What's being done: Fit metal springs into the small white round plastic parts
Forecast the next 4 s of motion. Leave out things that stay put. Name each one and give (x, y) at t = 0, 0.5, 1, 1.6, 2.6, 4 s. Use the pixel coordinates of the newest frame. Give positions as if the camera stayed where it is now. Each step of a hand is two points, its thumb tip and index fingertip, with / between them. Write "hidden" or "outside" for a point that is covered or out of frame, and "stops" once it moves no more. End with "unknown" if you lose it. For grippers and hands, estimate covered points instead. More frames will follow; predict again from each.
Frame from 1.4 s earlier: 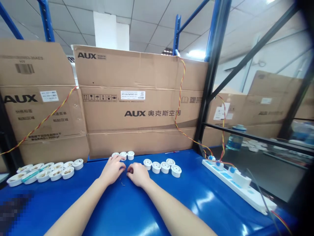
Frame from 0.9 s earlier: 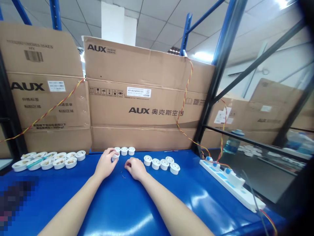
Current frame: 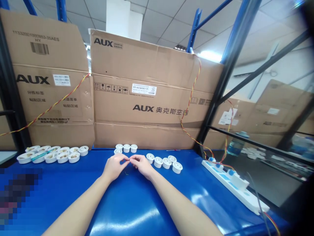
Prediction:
small white round plastic part: (118, 152) (118, 155) (127, 159) (128, 160) (148, 157) (153, 159)
left hand: (128, 160)/(129, 160) (120, 158)/(120, 153) (125, 162)/(131, 154) (127, 162)/(133, 156) (120, 155)/(120, 146) (128, 163)/(130, 164)
right hand: (130, 159)/(128, 161) (133, 157)/(131, 158) (131, 159)/(129, 159) (128, 160)/(135, 158) (145, 157)/(147, 155) (128, 161)/(129, 165)

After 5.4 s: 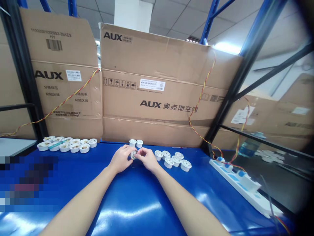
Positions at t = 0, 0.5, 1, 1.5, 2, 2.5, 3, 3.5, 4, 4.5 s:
small white round plastic part: (133, 155) (141, 152) (150, 155) (162, 158) stops
small white round plastic part: (132, 142) (132, 142) (133, 143) (128, 151) (127, 153) (128, 153) (132, 155) (133, 155) (135, 154) (154, 154)
left hand: (132, 158)/(137, 153) (133, 158)/(134, 147) (134, 150)/(135, 141) (129, 154)/(127, 151) (130, 156)/(129, 149) (130, 157)/(130, 149) (132, 160)/(136, 151) (134, 159)/(137, 151) (133, 158)/(137, 150) (131, 155)/(130, 148)
right hand: (135, 155)/(137, 156) (137, 155)/(138, 149) (153, 156)/(153, 153) (134, 164)/(131, 164) (132, 165)/(130, 165) (132, 164)/(132, 165) (135, 154)/(135, 155) (134, 155)/(139, 153) (132, 157)/(135, 150) (154, 155)/(154, 153)

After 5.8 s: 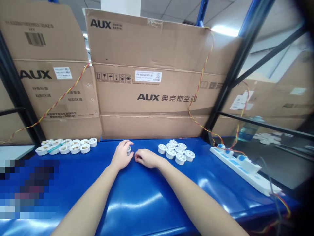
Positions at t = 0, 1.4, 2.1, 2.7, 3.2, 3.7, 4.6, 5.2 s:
small white round plastic part: (129, 149) (129, 150) (133, 151) stops
right hand: (137, 159)/(137, 162) (137, 150)/(136, 153) (136, 150)/(136, 152) (136, 150)/(137, 152) (136, 151)/(137, 153) (136, 150)/(138, 152) (137, 156)/(135, 151) (137, 156)/(135, 151)

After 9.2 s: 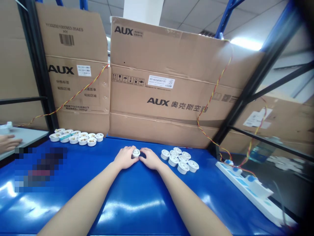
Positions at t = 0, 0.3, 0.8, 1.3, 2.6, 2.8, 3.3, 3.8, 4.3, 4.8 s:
small white round plastic part: (165, 154) (165, 154) (165, 154) (165, 154) (165, 154) (165, 154) (165, 154) (165, 154) (165, 154) (156, 152)
small white round plastic part: (136, 153) (136, 153) (136, 153) (136, 153) (136, 154) (138, 156) (138, 156) (130, 144) (133, 147) (133, 149)
left hand: (138, 158)/(137, 151) (138, 158)/(137, 151) (138, 158)/(137, 152) (138, 158)/(137, 152) (138, 160)/(137, 153) (141, 161)/(140, 154) (141, 161)/(140, 155) (133, 147)/(131, 139) (134, 151)/(135, 143) (135, 153)/(135, 146)

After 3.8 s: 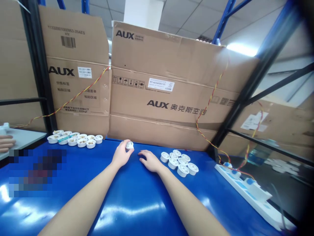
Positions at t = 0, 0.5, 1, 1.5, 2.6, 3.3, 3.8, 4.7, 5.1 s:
small white round plastic part: (174, 156) (174, 156) (174, 156) (174, 156) (174, 156) (174, 156) (165, 153) (149, 149) (142, 150)
small white round plastic part: (173, 163) (173, 163) (173, 163) (173, 163) (173, 163) (173, 163) hidden hidden (149, 153)
small white round plastic part: (165, 157) (165, 157) (156, 155) (147, 153) (141, 156) (144, 150) (142, 142) stops
small white round plastic part: (130, 146) (133, 150) (133, 152) (131, 150) (133, 154) (128, 147) (134, 141) stops
left hand: (132, 149)/(131, 141) (133, 154)/(135, 146) (135, 156)/(134, 148) (134, 153)/(133, 148) (132, 153)/(136, 155) (130, 151)/(129, 153) (137, 162)/(144, 154) (144, 170)/(147, 162) (132, 156)/(140, 148)
right hand: (140, 159)/(138, 155) (143, 156)/(142, 151) (150, 156)/(154, 149) (145, 157)/(147, 148) (143, 155)/(138, 155) (143, 153)/(145, 154) (157, 152)/(164, 147) (149, 155)/(149, 147) (145, 157)/(143, 145)

